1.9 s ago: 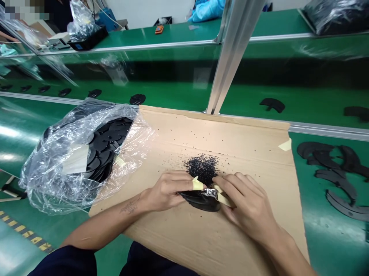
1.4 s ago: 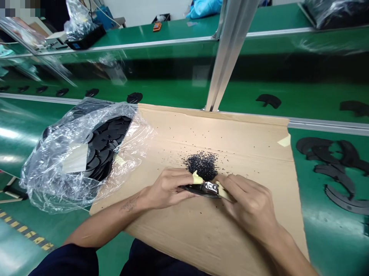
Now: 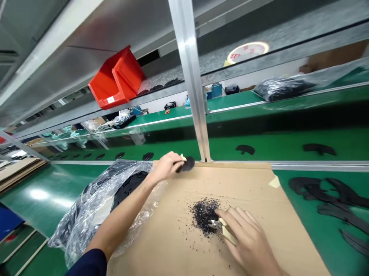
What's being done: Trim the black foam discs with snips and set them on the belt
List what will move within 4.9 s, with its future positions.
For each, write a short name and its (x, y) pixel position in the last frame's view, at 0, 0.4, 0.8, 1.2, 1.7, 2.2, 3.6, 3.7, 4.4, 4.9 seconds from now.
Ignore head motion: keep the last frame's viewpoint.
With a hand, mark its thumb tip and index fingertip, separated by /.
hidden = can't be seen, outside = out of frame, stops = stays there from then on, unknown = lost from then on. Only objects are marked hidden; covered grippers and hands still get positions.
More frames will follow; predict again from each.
yellow-handled snips: (224, 229) (218, 236) (215, 245) (217, 244) (223, 230) (232, 220) (222, 234) (223, 230) (221, 236) (225, 238)
black disc with curved insert: (186, 164) (177, 156) stops
curved black piece: (246, 149) (246, 149) (246, 149) (246, 158) (208, 222) (216, 216) (212, 237) (212, 231) hidden hidden
left hand: (184, 162)/(185, 162) (187, 150)/(185, 150) (247, 165)/(247, 164) (251, 158)/(247, 155) (205, 224)/(204, 220) (135, 184)/(133, 182) (204, 223)/(206, 216) (203, 223)/(204, 219) (204, 228)/(206, 228) (202, 231)/(204, 217)
right hand: (228, 222)/(216, 211) (223, 231)/(216, 224) (220, 241)/(213, 233) (223, 240)/(214, 231) (216, 225)/(211, 222) (214, 213)/(218, 212) (204, 224)/(209, 232) (204, 226)/(208, 231) (208, 229)/(208, 228) (214, 233)/(205, 228)

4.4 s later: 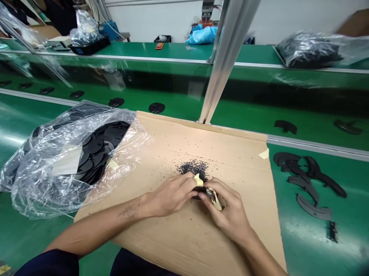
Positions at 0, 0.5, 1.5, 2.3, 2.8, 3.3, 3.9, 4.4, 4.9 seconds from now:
yellow-handled snips: (214, 199) (221, 203) (219, 200) (217, 200) (215, 193) (211, 193) (209, 187) (220, 193) (215, 204)
black oval disc: (199, 191) (192, 187) (187, 190) (187, 189) (189, 186) (192, 190) (196, 191) (194, 182) (199, 186)
left hand: (197, 189)/(198, 188) (199, 196)/(203, 182) (197, 194)/(201, 185) (195, 189)/(199, 191) (194, 186)/(200, 181) (193, 192)/(201, 188) (194, 190)/(201, 185) (194, 185)/(196, 178) (184, 177)/(197, 176)
right hand: (202, 191)/(202, 190) (207, 195)/(202, 193) (204, 192)/(200, 189) (204, 192)/(200, 192) (211, 186)/(204, 180) (211, 186)/(202, 179) (219, 182)/(208, 176) (208, 187)/(205, 180) (207, 191)/(208, 183)

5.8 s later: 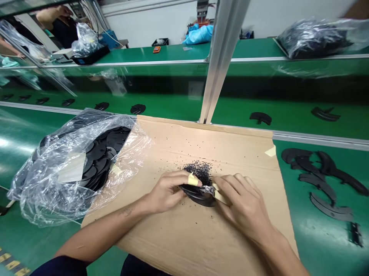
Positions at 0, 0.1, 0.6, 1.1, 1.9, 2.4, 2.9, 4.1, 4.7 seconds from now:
yellow-handled snips: (214, 192) (215, 191) (213, 195) (215, 183) (240, 194) (214, 191) (210, 197) (231, 189) (234, 190)
black oval disc: (198, 195) (199, 193) (197, 198) (199, 188) (199, 151) (183, 115) (169, 109) stops
curved black piece: (261, 117) (261, 117) (261, 117) (261, 117) (261, 117) (261, 117) hidden (235, 229) hidden
left hand: (192, 184)/(204, 184) (193, 185)/(203, 185) (193, 186)/(205, 186) (196, 187)/(204, 179) (197, 146)/(199, 146) (194, 116)/(191, 119) unknown
right hand: (218, 185)/(211, 177) (218, 186)/(211, 178) (220, 188)/(210, 182) (223, 180)/(215, 174) (232, 184)/(230, 181) (219, 190)/(213, 183) (214, 195)/(208, 187) (214, 183)/(217, 181) (215, 181)/(208, 173)

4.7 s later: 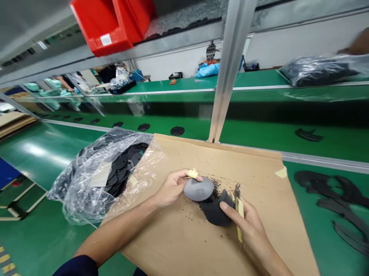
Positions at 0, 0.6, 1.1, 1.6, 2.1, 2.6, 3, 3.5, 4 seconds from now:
yellow-handled snips: (239, 207) (231, 211) (230, 212) (228, 218) (229, 223) (228, 224) (231, 219) (221, 214) (221, 211)
black oval disc: (198, 189) (209, 207) (208, 207) (205, 206) (205, 211) (205, 212) (203, 209) (201, 204) (200, 202)
curved black piece: (219, 211) (219, 219) (217, 218) hidden hidden hidden hidden hidden hidden
left hand: (195, 178)/(200, 179) (205, 201)/(212, 187) (206, 202)/(210, 187) (208, 208)/(210, 198) (209, 212)/(213, 204) (208, 212)/(215, 203) (209, 215)/(214, 202) (203, 206)/(208, 200) (203, 206)/(208, 199)
right hand: (220, 196)/(214, 190) (213, 201)/(208, 194) (212, 203)/(213, 203) (216, 210)/(214, 207) (219, 215)/(212, 212) (218, 214)/(215, 213) (214, 211)/(213, 210) (215, 207)/(210, 197) (225, 206)/(214, 198)

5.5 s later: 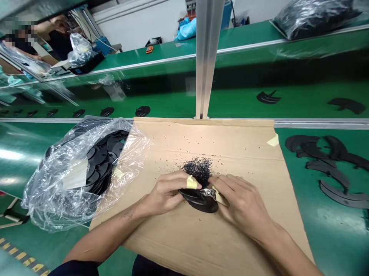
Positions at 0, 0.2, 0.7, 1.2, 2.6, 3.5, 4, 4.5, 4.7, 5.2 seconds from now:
yellow-handled snips: (215, 195) (215, 197) (221, 185) (221, 206) (205, 202) (200, 201) (205, 200) (241, 182) (234, 177) (235, 178)
black oval disc: (199, 200) (200, 202) (198, 193) (199, 188) (179, 115) (170, 111) stops
curved black piece: (268, 99) (268, 99) (268, 99) (268, 99) (268, 99) (273, 101) (259, 93) (216, 183) (210, 177) (214, 178)
left hand: (192, 189)/(203, 186) (192, 190)/(203, 188) (193, 186)/(200, 182) (195, 198)/(198, 173) (178, 112)/(176, 109) (281, 113)/(284, 106) (270, 91)/(272, 86) (205, 175)/(207, 176) (146, 150)/(150, 154) (124, 142)/(128, 144)
right hand: (218, 188)/(209, 185) (223, 189)/(212, 192) (220, 183)/(211, 177) (224, 188)/(211, 191) (209, 198)/(205, 193) (198, 196)/(205, 197) (205, 194)/(207, 191) (216, 177)/(211, 163) (213, 175)/(213, 164) (212, 173)/(215, 166)

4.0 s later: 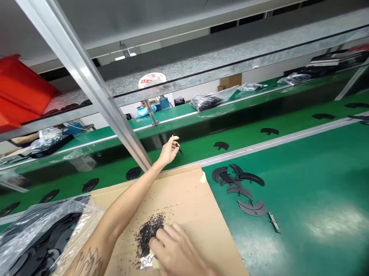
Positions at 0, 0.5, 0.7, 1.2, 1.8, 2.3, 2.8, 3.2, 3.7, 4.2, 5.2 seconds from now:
yellow-handled snips: (153, 261) (165, 222) (167, 219) (167, 219) (158, 230) (157, 233) (152, 248) (150, 253) (150, 254) (151, 244) (159, 250)
black oval disc: hidden hidden hidden (51, 224) (137, 239) (139, 244) (134, 248) (127, 253) (126, 257) (126, 249) (127, 255)
curved black piece: (178, 146) (155, 230) (157, 226) (160, 226) (154, 246) (156, 248) hidden hidden hidden hidden hidden
left hand: (180, 146)/(181, 142) (135, 228)/(141, 229) (86, 225)/(92, 228) (59, 225)/(65, 225) (130, 234)/(132, 235) (127, 236)/(140, 224) (132, 252)/(137, 236) (125, 253)/(131, 234) (126, 256)/(130, 242) (127, 253)/(132, 237) (130, 257)/(135, 244)
right hand: (153, 253)/(153, 248) (144, 226)/(149, 212) (148, 225)/(156, 213) (147, 223)/(157, 215) (139, 236)/(148, 232) (138, 235)/(148, 236) (145, 244)/(136, 245) (144, 249)/(134, 252) (146, 248)/(135, 252) (141, 244)/(136, 242) (160, 244)/(157, 251)

